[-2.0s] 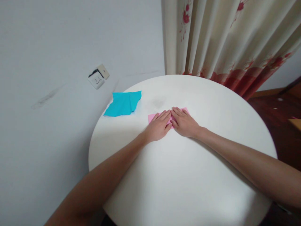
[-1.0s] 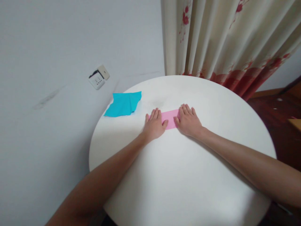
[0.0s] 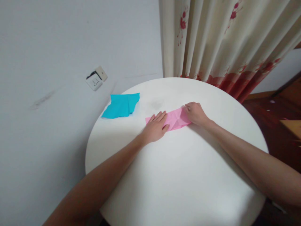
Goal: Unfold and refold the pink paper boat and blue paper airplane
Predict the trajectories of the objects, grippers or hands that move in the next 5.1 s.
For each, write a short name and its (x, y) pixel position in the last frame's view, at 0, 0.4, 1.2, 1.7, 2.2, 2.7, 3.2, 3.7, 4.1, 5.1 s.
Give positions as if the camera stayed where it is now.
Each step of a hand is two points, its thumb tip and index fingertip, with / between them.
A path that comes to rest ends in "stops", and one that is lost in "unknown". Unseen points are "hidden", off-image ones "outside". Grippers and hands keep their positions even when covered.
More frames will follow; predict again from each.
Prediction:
right hand: (185, 107)/(184, 111) (177, 114)/(181, 114) (170, 125)/(169, 118) (182, 120)/(183, 107) (172, 124)/(164, 112) (167, 124)/(165, 115) (168, 125)/(166, 115) (168, 124)/(167, 114) (183, 117)/(182, 109) (171, 124)/(167, 115)

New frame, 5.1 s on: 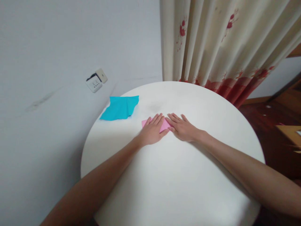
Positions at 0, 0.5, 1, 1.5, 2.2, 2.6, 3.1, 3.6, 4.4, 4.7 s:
pink origami paper: (164, 126) (164, 125) (166, 126) (169, 130) (166, 117) (168, 115) (170, 120) (166, 129) (171, 129) (171, 130)
left hand: (169, 130)/(165, 117) (168, 130)/(166, 119) (170, 133)/(170, 120) (173, 133)/(171, 117) (152, 108)/(146, 97) (154, 108)/(156, 104) (164, 121)/(160, 128) (167, 129)/(162, 134) (159, 121)/(162, 120) (166, 132)/(174, 123)
right hand: (169, 127)/(166, 118) (182, 134)/(179, 124) (174, 124)/(172, 122) (176, 132)/(173, 124) (173, 115)/(176, 118) (176, 112)/(178, 115) (173, 114)/(176, 117) (167, 122)/(172, 125) (172, 121)/(174, 124) (173, 121)/(172, 118)

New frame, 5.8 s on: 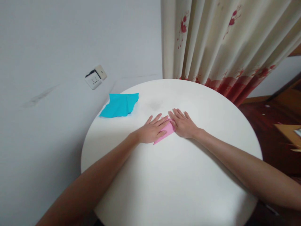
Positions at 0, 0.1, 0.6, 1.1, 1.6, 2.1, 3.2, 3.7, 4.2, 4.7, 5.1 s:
left hand: (166, 132)/(169, 121) (167, 132)/(170, 121) (166, 127)/(165, 116) (166, 127)/(165, 116) (166, 127)/(165, 116) (165, 131)/(159, 115) (164, 125)/(165, 116) (163, 125)/(160, 115) (164, 126)/(165, 116) stops
right hand: (171, 121)/(170, 112) (176, 117)/(175, 109) (167, 124)/(165, 115) (175, 118)/(179, 110) (168, 120)/(165, 111) (166, 127)/(166, 116) unknown

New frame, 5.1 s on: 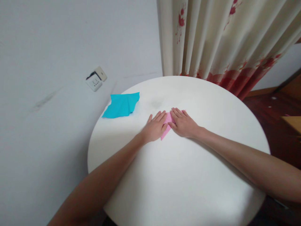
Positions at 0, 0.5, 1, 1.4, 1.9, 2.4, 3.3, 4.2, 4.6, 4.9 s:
right hand: (169, 122)/(171, 111) (170, 122)/(171, 111) (170, 122)/(171, 111) (170, 122)/(171, 111) (169, 122)/(171, 111) (173, 117)/(179, 108) (170, 121)/(171, 112) (169, 122)/(170, 112) (171, 119)/(175, 110) (174, 114)/(181, 106)

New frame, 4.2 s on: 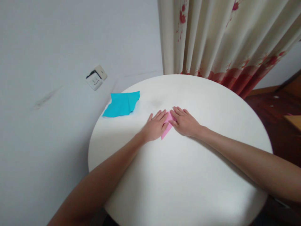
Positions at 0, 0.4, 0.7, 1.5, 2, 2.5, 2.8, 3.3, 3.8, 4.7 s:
left hand: (167, 123)/(169, 113) (167, 123)/(169, 114) (167, 123)/(169, 114) (170, 123)/(172, 114) (169, 123)/(165, 113) (167, 122)/(162, 113) (167, 122)/(163, 112) (164, 119)/(165, 114) stops
right hand: (170, 121)/(171, 111) (172, 117)/(175, 109) (175, 113)/(181, 104) (171, 119)/(170, 111) (171, 120)/(170, 111) (179, 115)/(181, 107) (180, 114)/(176, 103) (168, 125)/(167, 113) (169, 122)/(169, 111) (171, 123)/(169, 112)

